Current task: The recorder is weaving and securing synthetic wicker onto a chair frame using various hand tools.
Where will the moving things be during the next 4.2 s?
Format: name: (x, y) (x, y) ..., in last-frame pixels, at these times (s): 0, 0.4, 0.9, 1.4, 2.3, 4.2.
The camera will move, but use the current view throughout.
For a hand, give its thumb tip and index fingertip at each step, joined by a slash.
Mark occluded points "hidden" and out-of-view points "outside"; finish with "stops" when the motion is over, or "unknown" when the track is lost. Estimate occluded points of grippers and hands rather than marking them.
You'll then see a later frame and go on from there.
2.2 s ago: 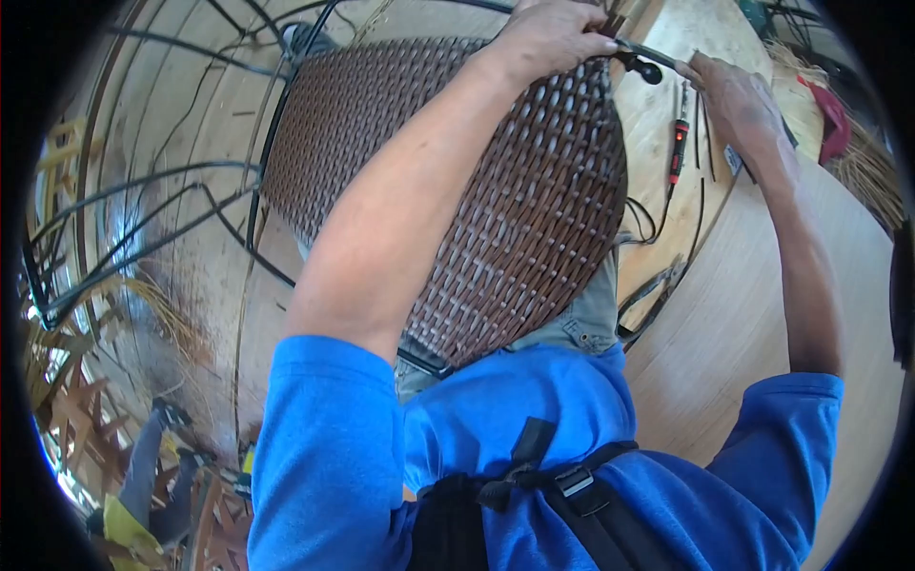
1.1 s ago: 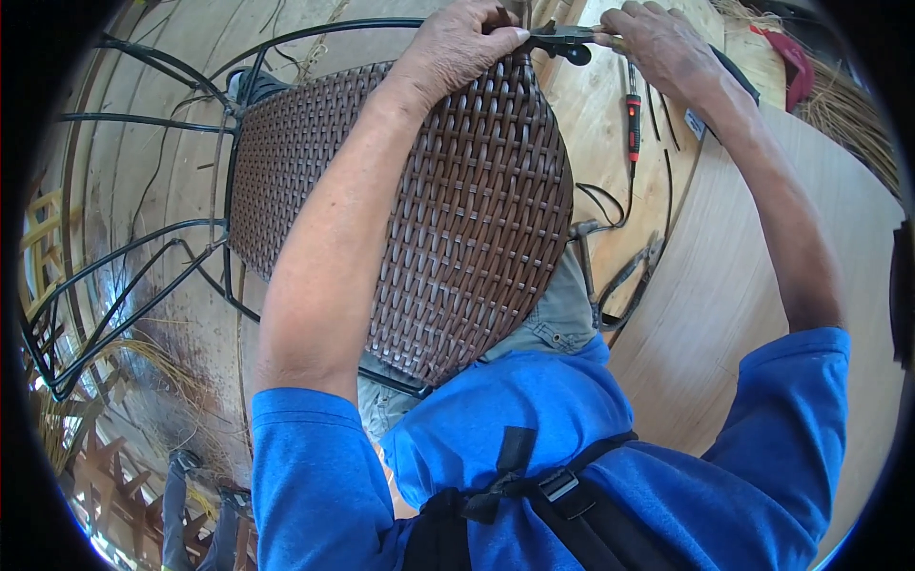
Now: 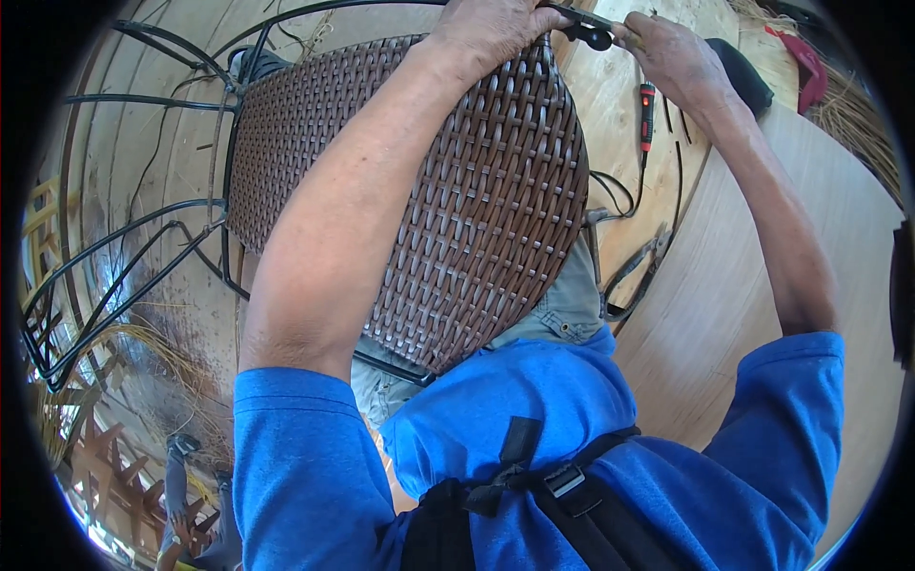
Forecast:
metal chair frame with brown woven wicker back: (393, 193) (377, 204) (448, 210) (379, 190) (381, 188) (319, 154)
metal cutting pliers: (603, 26) (608, 27) (667, 23) (653, 255) (627, 280) (627, 280)
claw hammer with dark handle: (595, 250) (595, 250) (595, 250) (595, 250) (686, 193) (556, 286)
left hand: (564, 14)/(538, 9) (558, 11)/(535, 2) (563, 9)/outside (554, 7)/(534, 5) (561, 5)/(542, 6) (537, 26)/(530, 27)
right hand: (617, 31)/(638, 34) (628, 36)/(645, 40) (691, 53)/(688, 21) (648, 266)/(653, 262) (659, 229)/(658, 211) (614, 191)/(603, 167)

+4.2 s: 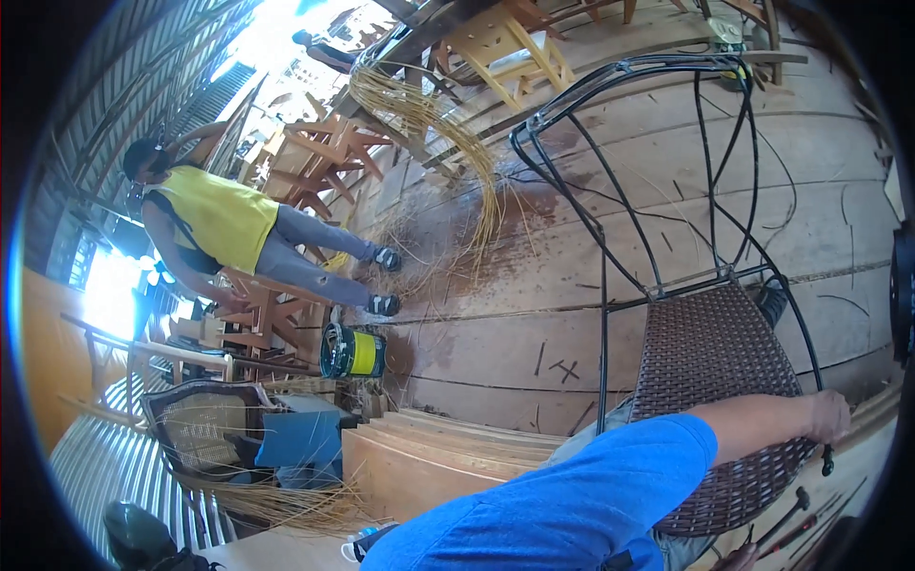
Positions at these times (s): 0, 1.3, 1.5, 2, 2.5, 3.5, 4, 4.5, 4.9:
metal chair frame with brown woven wicker back: (708, 350) (697, 448) (711, 455) (673, 431) (686, 401) (690, 405) (697, 406) (721, 394) (673, 387)
red and black soldering iron: (795, 532) (795, 532) (795, 532) (795, 532) (795, 532) (795, 532) (804, 530) (801, 540) (812, 495)
left hand: (831, 436)/(829, 433) (818, 455)/(815, 453) (823, 459)/(817, 450) (749, 402)/(741, 386) (622, 479)/(630, 429) (633, 467)/(641, 424) (612, 466)/(619, 419) (683, 476)/(701, 446) (565, 417)/(558, 396)
right hand: (747, 552)/(757, 540) (611, 513)/(644, 475) (613, 507)/(647, 474) (695, 501)/(708, 495) (666, 499)/(676, 503) (659, 478)/(670, 478) (777, 556)/(779, 557) (783, 551)/(789, 551) (802, 483)/(807, 467)

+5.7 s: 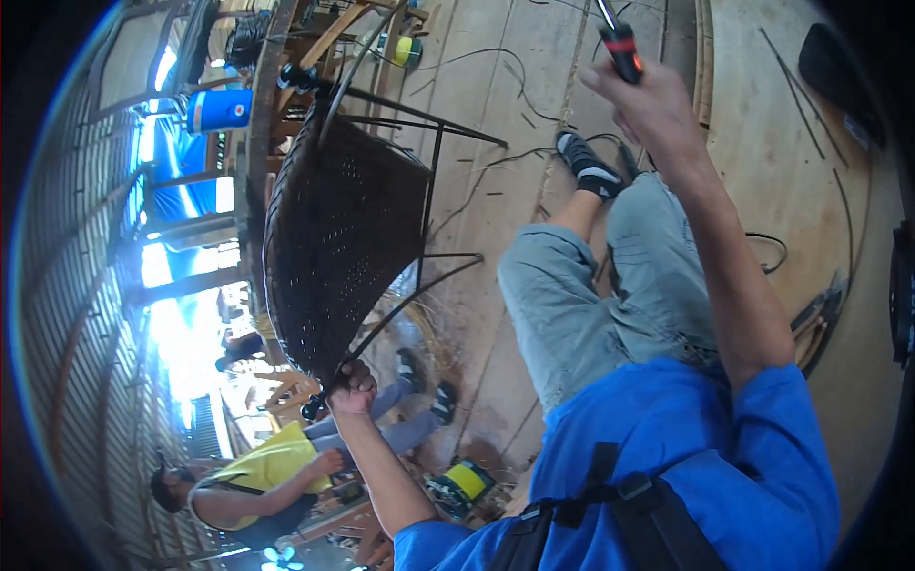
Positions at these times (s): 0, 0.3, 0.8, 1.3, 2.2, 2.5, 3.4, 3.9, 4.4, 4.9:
metal chair frame with brown woven wicker back: (350, 228) (326, 226) (388, 230) (517, 267) (533, 284) (516, 215) (525, 257) (494, 264) (547, 315) (523, 298)
red and black soldering iron: (619, 46) (612, 94) (404, 9) (609, 46) outside (82, 379) (259, 350) (444, 473) (351, 339) (749, 94)
left hand: (334, 358)/(341, 357) (310, 349)/(323, 340) (337, 374)/(362, 350) (468, 370)/(471, 379) (512, 371)/(535, 374) (586, 263)/(607, 274) (626, 239)/(644, 239) (507, 285)/(512, 277) (583, 234)/(591, 215) (608, 238)/(615, 218)
right hand: (584, 73)/(594, 83) (585, 122)/(593, 131) (371, 56)/(371, 47) (592, 62)/(567, 65) (464, 36)/(453, 46) (129, 327)/(135, 281) (284, 381)/(285, 340) (452, 456)/(453, 451) (412, 284)/(401, 269) (766, 110)/(773, 97)

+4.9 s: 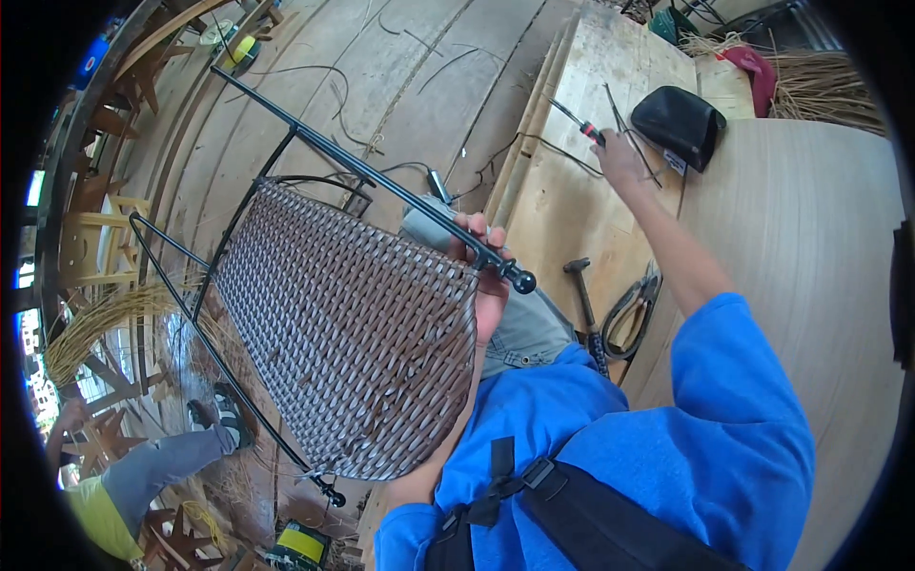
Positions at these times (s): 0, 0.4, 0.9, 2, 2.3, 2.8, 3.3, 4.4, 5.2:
metal chair frame with brown woven wicker back: (343, 314) (339, 315) (350, 312) (354, 311) (371, 281) (373, 277) (376, 263) (382, 242) (394, 258)
claw hammer with dark handle: (588, 311) (588, 311) (588, 311) (618, 314) (626, 315) (395, 371) (377, 431) (373, 432) (472, 264)
red and black soldering iron: (588, 131) (695, 129) (636, 133) (613, 159) stops
left hand: (451, 239)/(463, 218) (487, 266)/(532, 249) (604, 332)/(590, 297) (307, 439)/(306, 432) (283, 354)/(277, 357) (282, 353)/(283, 349) (282, 342)/(285, 349) (280, 333)/(285, 329) (290, 331)/(297, 344)
right hand: (594, 147)/(603, 137) (700, 102)/(682, 107) (637, 148)/(638, 147) (619, 262)/(620, 272) (633, 243)/(638, 263) (452, 356)/(463, 336) (415, 387)/(383, 375) (396, 417)/(381, 398) (503, 240)/(515, 261)

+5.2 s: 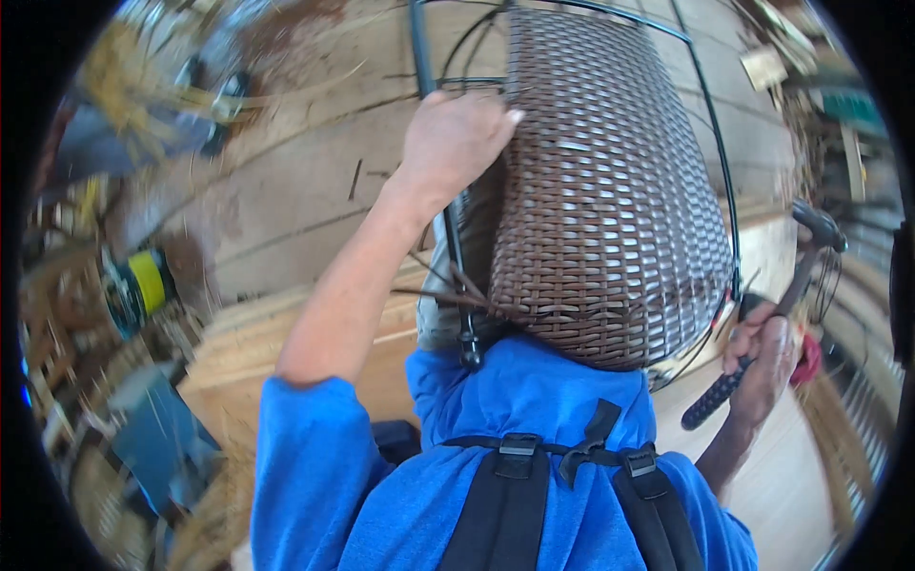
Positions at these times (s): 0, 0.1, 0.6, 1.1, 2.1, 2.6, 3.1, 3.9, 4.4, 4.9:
metal chair frame with brown woven wicker back: (600, 178) (617, 189) (595, 181) (611, 178) (591, 147) (589, 156) (591, 160) (597, 187) stops
claw hammer with dark handle: (776, 311) (735, 374) (608, 347) hidden hidden hidden hidden hidden hidden hidden
red and black soldering iron: (716, 292) (716, 292) (716, 292) (729, 302) (653, 149) (639, 154) (649, 159) stops
short brown wicker strand end: (474, 103) (474, 103) (474, 103) (488, 126) (520, 183) stops
left hand: (515, 116)/(483, 128) (525, 135)/(497, 146) (483, 127)/(449, 141) (515, 139)/(502, 139) (536, 224)/(523, 218) (533, 221)/(525, 222) (533, 223)/(518, 226) (536, 217)/(519, 220) stops
right hand: (779, 314)/(753, 319) (762, 345)/(744, 349) (667, 341)/(672, 339) (712, 318)/(719, 315) (704, 151)/(686, 125) (688, 158)/(672, 131) (702, 159)/(680, 130) (704, 171)/(682, 140) stops

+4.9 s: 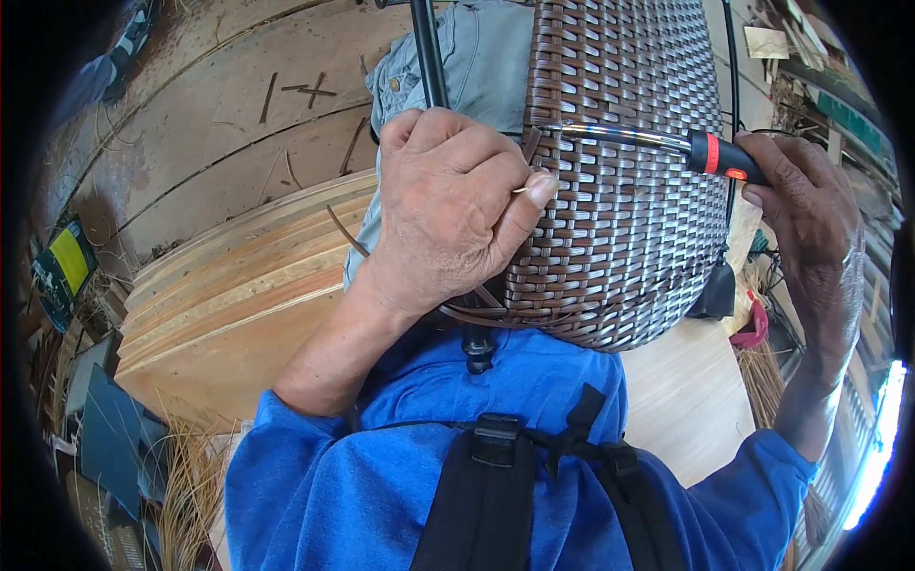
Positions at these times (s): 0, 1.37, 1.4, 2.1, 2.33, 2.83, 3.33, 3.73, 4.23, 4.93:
metal chair frame with brown woven wicker back: (622, 157) (621, 147) (621, 147) (617, 148) (616, 151) (615, 152) (619, 145) (622, 140) (613, 149) (603, 128)
red and black soldering iron: (703, 151) (720, 156) (720, 156) (704, 155) (703, 155) (841, 204) (786, 328) (704, 251) (704, 232) hidden
left hand: (543, 185)/(515, 181) (358, 84)/(309, 41) (387, 87)/(334, 28) (493, 138)/(492, 48) (515, 157)/(497, 70) (492, 148)/(528, 116) (490, 114)/(504, 101) (465, 88)/(444, 58) (453, 91)/(429, 14) (489, 70)/outside
right hand: (759, 190)/(745, 144) (771, 197)/(766, 150) (770, 198)/(765, 149) (755, 194)/(748, 149) (753, 197)/(747, 146) (854, 260)/(861, 227) (773, 343)/(777, 338) (695, 258)/(697, 255) (686, 234)/(693, 240) (715, 275)/(717, 260)

